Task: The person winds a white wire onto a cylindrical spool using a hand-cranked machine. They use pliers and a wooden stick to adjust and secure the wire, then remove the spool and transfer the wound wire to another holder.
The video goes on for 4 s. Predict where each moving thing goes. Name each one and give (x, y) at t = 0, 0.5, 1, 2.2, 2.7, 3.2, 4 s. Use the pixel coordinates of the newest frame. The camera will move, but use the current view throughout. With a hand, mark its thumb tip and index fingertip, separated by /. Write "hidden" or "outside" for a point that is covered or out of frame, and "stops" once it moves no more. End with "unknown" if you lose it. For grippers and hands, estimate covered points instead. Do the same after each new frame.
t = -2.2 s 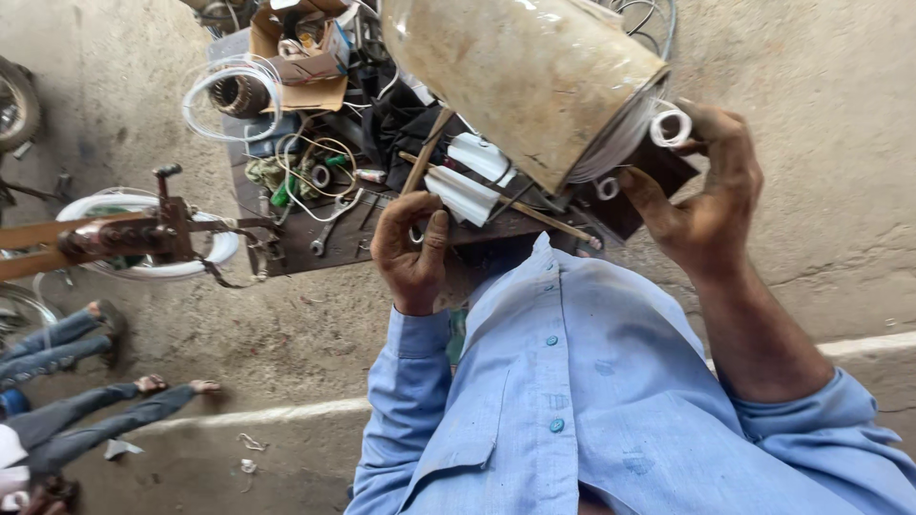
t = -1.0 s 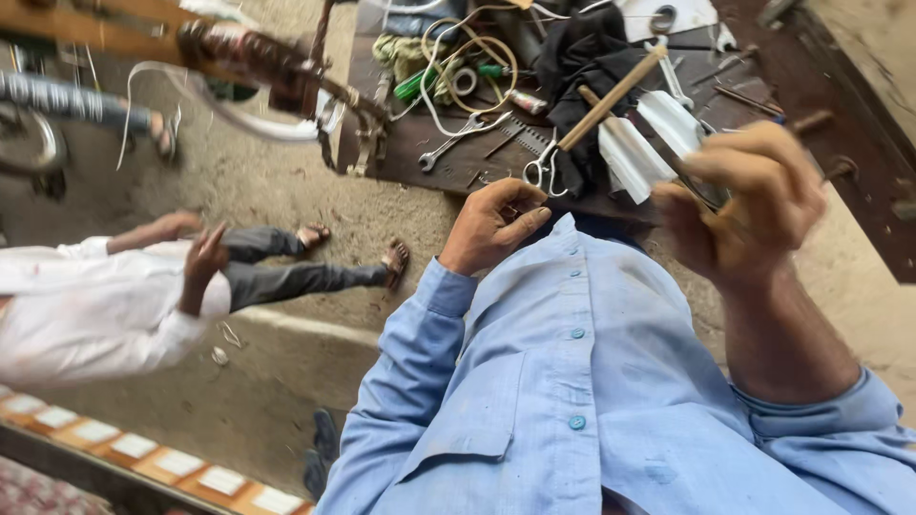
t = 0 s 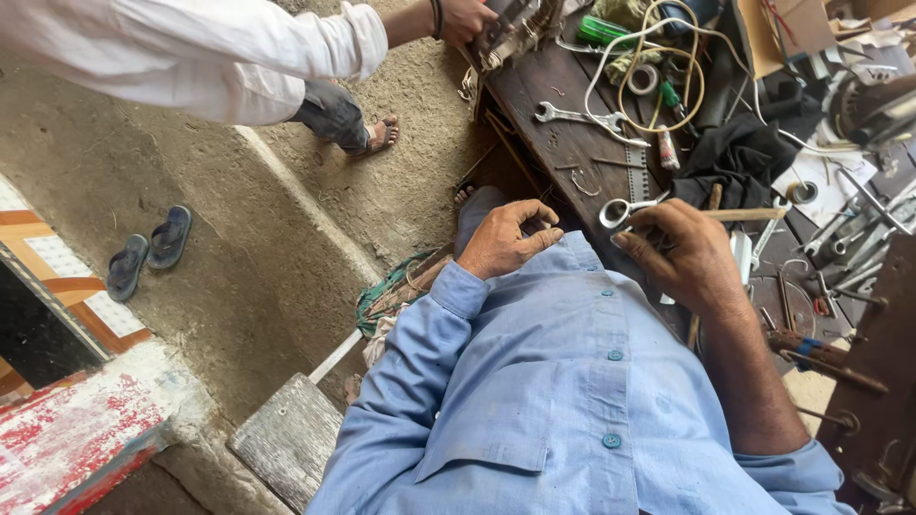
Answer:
left hand: (558, 235)/(551, 223) (427, 141)/(424, 141) (438, 131)/(435, 132) outside outside outside outside
right hand: (619, 243)/(635, 226) (553, 199)/(572, 186) (568, 146)/(583, 135) (458, 65)/(478, 73) (466, 74)/(487, 76) (483, 131)/(504, 131) (425, 70)/(442, 76)

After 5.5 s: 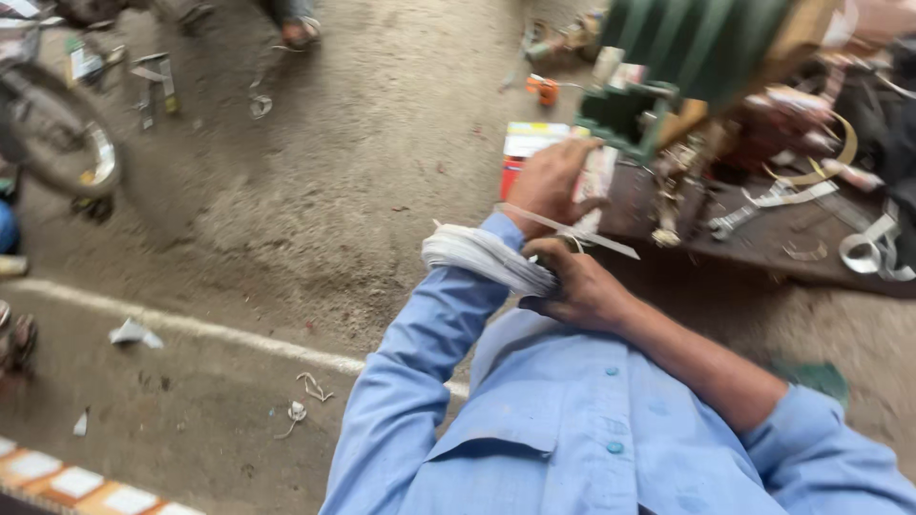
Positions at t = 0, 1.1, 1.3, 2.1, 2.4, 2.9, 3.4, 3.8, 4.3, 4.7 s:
white wire coil: (484, 257) (535, 247) (538, 255) (516, 267) (519, 266) (525, 262) (509, 252) (515, 230) (481, 221) (483, 213)
wooden winder arm with green stepped forms: (701, 72) (635, 37) (668, 30) (619, 19) (604, 22) (590, 39) (631, 62) (700, 63) (653, 56) (635, 87)
left hand: (607, 197)/(596, 138) (619, 174)/(603, 142) (623, 159)/(600, 118) (596, 188)/(581, 129) (593, 181)/(578, 136) (601, 178)/(586, 129) (621, 199)/(605, 135) (635, 209)/(620, 158) (602, 199)/(613, 143) (608, 185)/(603, 143)
right hand: (526, 305)/(528, 255) (632, 300)/(638, 264) (672, 307)/(676, 285) (709, 298)/(711, 289) (693, 288)/(694, 280) (654, 300)/(656, 280) (556, 320)/(570, 234) (527, 284)/(545, 242) (506, 287)/(523, 236) (501, 294)/(536, 222)

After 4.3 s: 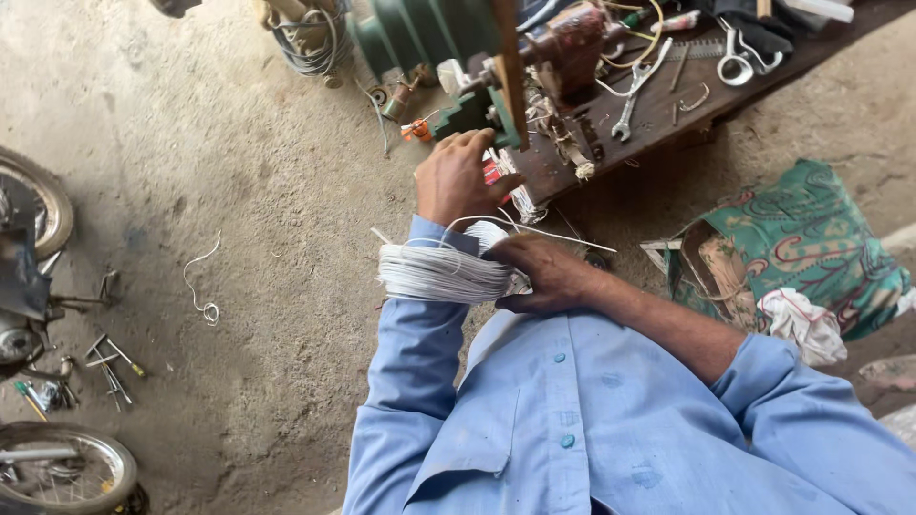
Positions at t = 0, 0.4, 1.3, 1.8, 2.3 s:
white wire coil: (444, 269) (440, 262) (502, 244) (517, 245) (507, 262)
wooden winder arm with green stepped forms: (465, 60) (471, 89) (487, 118) stops
left hand: (519, 181)/(493, 136) (515, 168)/(486, 141) (488, 301)/(481, 294) (488, 292)/(494, 253) (502, 315)/(499, 255)
right hand: (504, 303)/(485, 254) (504, 312)/(484, 237) (554, 267)/(549, 262) (563, 234)/(547, 218) (545, 241)/(532, 226)

